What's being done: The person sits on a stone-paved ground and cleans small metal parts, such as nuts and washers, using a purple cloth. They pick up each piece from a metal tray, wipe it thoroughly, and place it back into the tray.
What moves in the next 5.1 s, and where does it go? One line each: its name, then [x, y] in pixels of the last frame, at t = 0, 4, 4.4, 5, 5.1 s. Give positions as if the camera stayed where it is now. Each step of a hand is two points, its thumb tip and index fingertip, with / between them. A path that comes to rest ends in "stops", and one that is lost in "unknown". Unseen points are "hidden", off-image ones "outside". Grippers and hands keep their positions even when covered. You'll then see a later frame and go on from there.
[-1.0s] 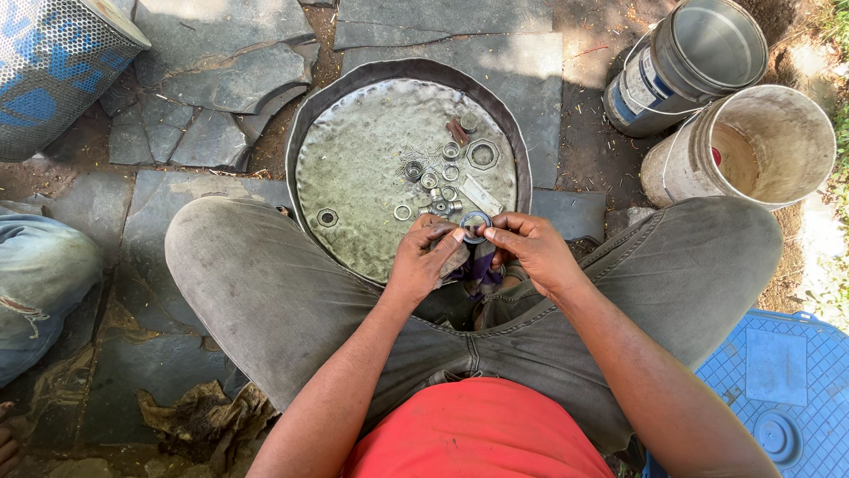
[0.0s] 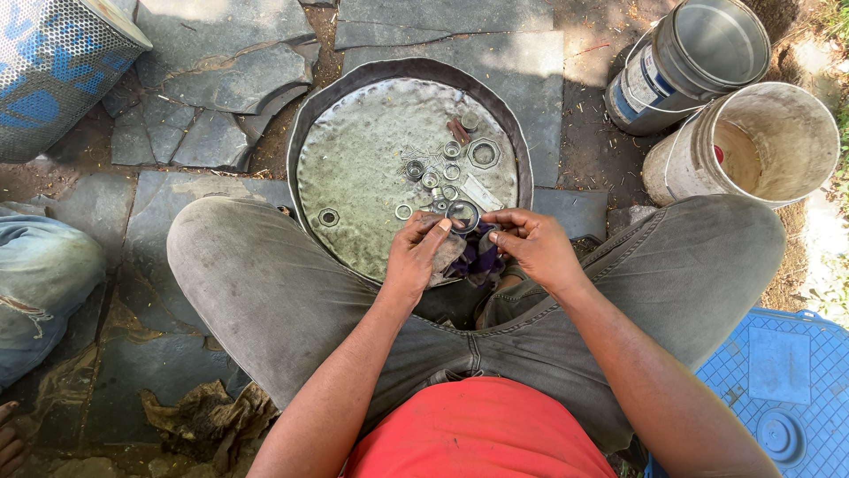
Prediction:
dirty purple cloth: [470, 255] [443, 266] [449, 263] [439, 260] [441, 263]

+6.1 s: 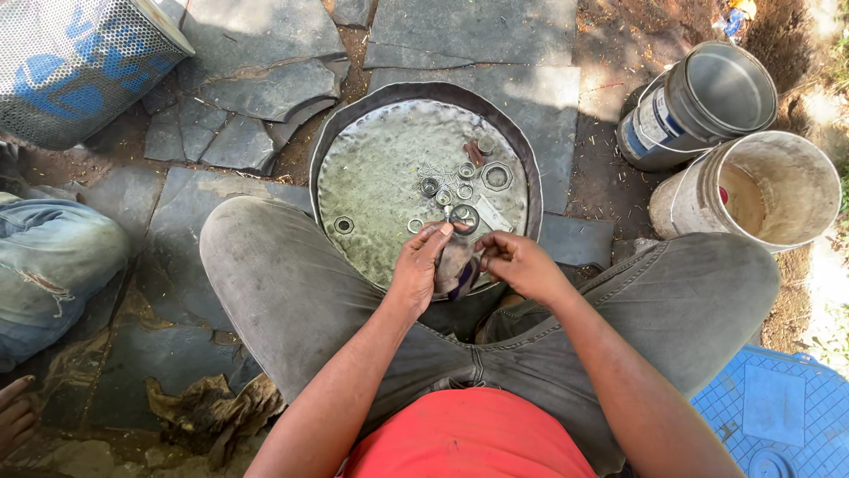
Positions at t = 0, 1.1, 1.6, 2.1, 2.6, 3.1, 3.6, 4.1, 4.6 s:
metal bearing ring: [463, 219] [469, 235] [482, 242] [486, 251] [478, 234] [478, 242] [479, 245] stops
dirty purple cloth: [458, 270] [518, 247] [502, 252] [485, 266] [479, 266] [485, 262] [500, 241] [496, 271] [496, 261]
left hand: [447, 231]/[460, 232] [466, 243]/[468, 243] [475, 256]/[473, 245] [476, 258]/[478, 246] [461, 242]/[461, 233] [468, 246]/[472, 252] [473, 254]/[470, 253] [481, 261]/[482, 257] [480, 262]/[478, 257]
right hand: [486, 261]/[477, 253] [533, 220]/[536, 212] [502, 235]/[500, 224] [492, 254]/[489, 240] [492, 248]/[490, 237] [494, 249]/[489, 235] [517, 231]/[517, 220] [489, 248]/[489, 239] [494, 250]/[488, 234]

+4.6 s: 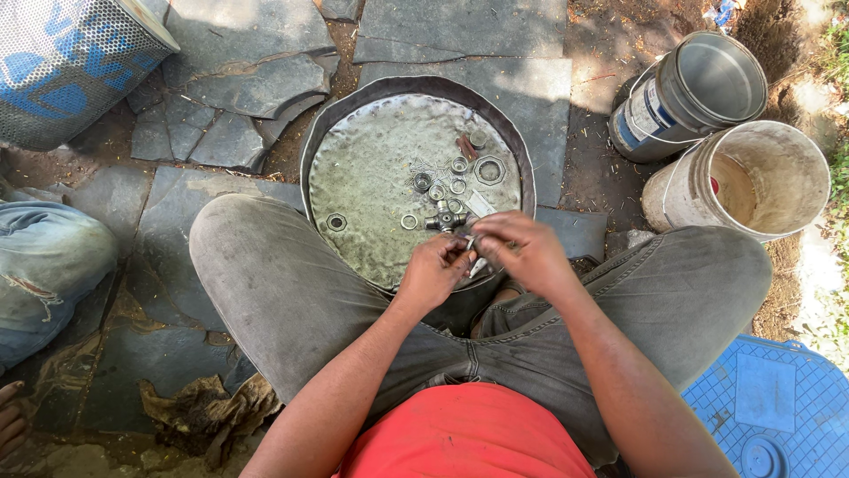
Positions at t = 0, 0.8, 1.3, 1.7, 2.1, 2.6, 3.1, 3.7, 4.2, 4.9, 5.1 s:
dirty purple cloth: [488, 255] [472, 256] stops

